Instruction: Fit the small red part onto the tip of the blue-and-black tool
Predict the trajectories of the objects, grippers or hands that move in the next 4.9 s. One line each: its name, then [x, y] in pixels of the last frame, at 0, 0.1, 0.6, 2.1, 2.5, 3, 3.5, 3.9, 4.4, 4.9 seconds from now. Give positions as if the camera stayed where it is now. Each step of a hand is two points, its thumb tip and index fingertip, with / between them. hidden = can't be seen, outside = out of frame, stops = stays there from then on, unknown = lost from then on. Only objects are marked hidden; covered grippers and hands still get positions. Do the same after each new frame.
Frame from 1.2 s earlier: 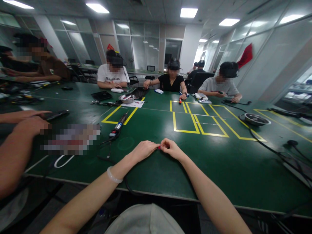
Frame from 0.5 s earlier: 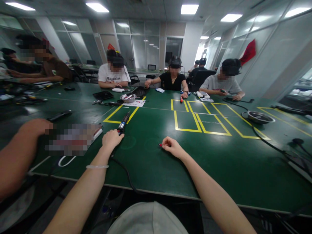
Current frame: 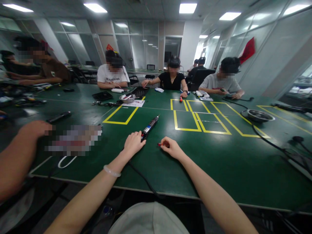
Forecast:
blue-and-black electric screwdriver: [149, 128] [154, 130] [164, 133] [150, 129] [128, 124] [125, 125] stops
small red part: [159, 144] [159, 144] [161, 144] hidden hidden [122, 133] [154, 138] [160, 146] [163, 143] [162, 144]
left hand: [145, 140]/[142, 134] [150, 142]/[147, 135] [158, 146]/[156, 139] [146, 140]/[143, 134] [126, 133]/[121, 130] [123, 134]/[121, 132] [154, 140]/[152, 139] [163, 150]/[158, 149] [140, 134]/[140, 127] [124, 134]/[120, 131]
right hand: [162, 147]/[162, 146] [162, 147]/[161, 145] [163, 146]/[161, 145] [163, 144]/[162, 144] [164, 145]/[162, 145] [163, 145]/[162, 146] [164, 141]/[163, 143] [161, 147]/[162, 147] [163, 144]/[163, 143] [162, 144]/[165, 144]

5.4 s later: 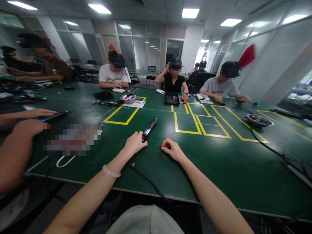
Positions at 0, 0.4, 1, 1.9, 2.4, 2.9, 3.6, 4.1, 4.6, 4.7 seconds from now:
blue-and-black electric screwdriver: [149, 129] [164, 135] [163, 135] [157, 132] [129, 126] [124, 125] stops
small red part: [162, 147] [162, 146] [161, 146] hidden hidden [119, 134] [152, 140] [160, 147] stops
left hand: [146, 142]/[142, 137] [159, 150]/[157, 144] [160, 150]/[158, 140] [151, 144]/[148, 138] [125, 136]/[120, 132] [120, 135]/[117, 130] [153, 141]/[150, 141] [159, 149]/[161, 148] [120, 136]/[116, 130] [119, 136]/[115, 130]

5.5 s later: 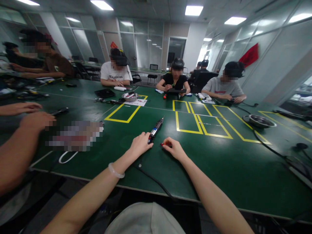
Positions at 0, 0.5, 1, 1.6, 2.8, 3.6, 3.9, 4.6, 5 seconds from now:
blue-and-black electric screwdriver: [155, 130] [165, 134] [166, 133] [161, 131] [124, 121] [122, 124] [122, 124] [123, 123] [135, 126]
small red part: [162, 144] [162, 145] hidden hidden [119, 132] [164, 142] stops
left hand: [152, 144]/[150, 137] [161, 148]/[161, 140] [163, 148]/[162, 136] [156, 143]/[154, 138] [120, 133]/[117, 131] [165, 145]/[165, 145] [161, 144]/[166, 141] [120, 133]/[116, 127] [134, 137]/[130, 132]

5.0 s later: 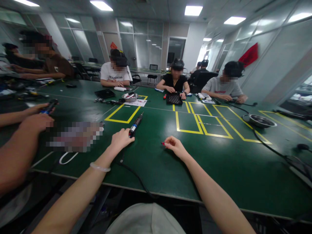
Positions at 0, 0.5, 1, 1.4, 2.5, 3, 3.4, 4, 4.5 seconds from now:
blue-and-black electric screwdriver: [135, 126] [160, 132] [164, 133] [165, 133] [128, 123] stops
small red part: [163, 144] [163, 144] [161, 145] hidden hidden [124, 131] [157, 137] [165, 145] [164, 145]
left hand: [135, 137]/[130, 132] [158, 146]/[155, 139] [162, 149]/[159, 141] [163, 145]/[159, 141] [127, 132]/[122, 129] [126, 132]/[123, 131] [157, 139]/[156, 139] [164, 147]/[166, 147] [128, 131]/[122, 127]

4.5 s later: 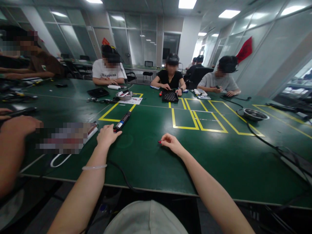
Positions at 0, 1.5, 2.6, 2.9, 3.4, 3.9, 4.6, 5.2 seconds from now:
blue-and-black electric screwdriver: [122, 122] [159, 133] [160, 130] [157, 130] [128, 124] [123, 123] [120, 126] [120, 126]
small red part: [159, 142] [159, 142] hidden hidden hidden [120, 133] [160, 140] [159, 144]
left hand: [122, 130]/[116, 126] [157, 146]/[155, 139] [159, 142]/[154, 138] [154, 142]/[149, 138] [127, 134]/[121, 132] [122, 134]/[119, 131] [160, 142]/[160, 142] [153, 144]/[156, 138]

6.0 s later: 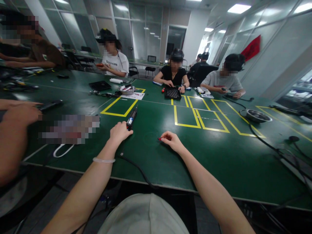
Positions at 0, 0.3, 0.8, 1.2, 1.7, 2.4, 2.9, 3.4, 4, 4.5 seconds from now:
blue-and-black electric screwdriver: [131, 120] [150, 122] [162, 127] [162, 127] [159, 126] [125, 116] stops
small red part: [159, 138] [159, 138] [160, 138] hidden hidden hidden [121, 124] [161, 136] stops
left hand: [134, 131]/[127, 126] [151, 136]/[145, 130] [160, 141]/[157, 135] [162, 141]/[157, 135] [155, 138]/[152, 132] [124, 126]/[119, 121] [123, 125]/[121, 124] [161, 138]/[162, 137] [154, 133]/[158, 129] [124, 128]/[118, 125]

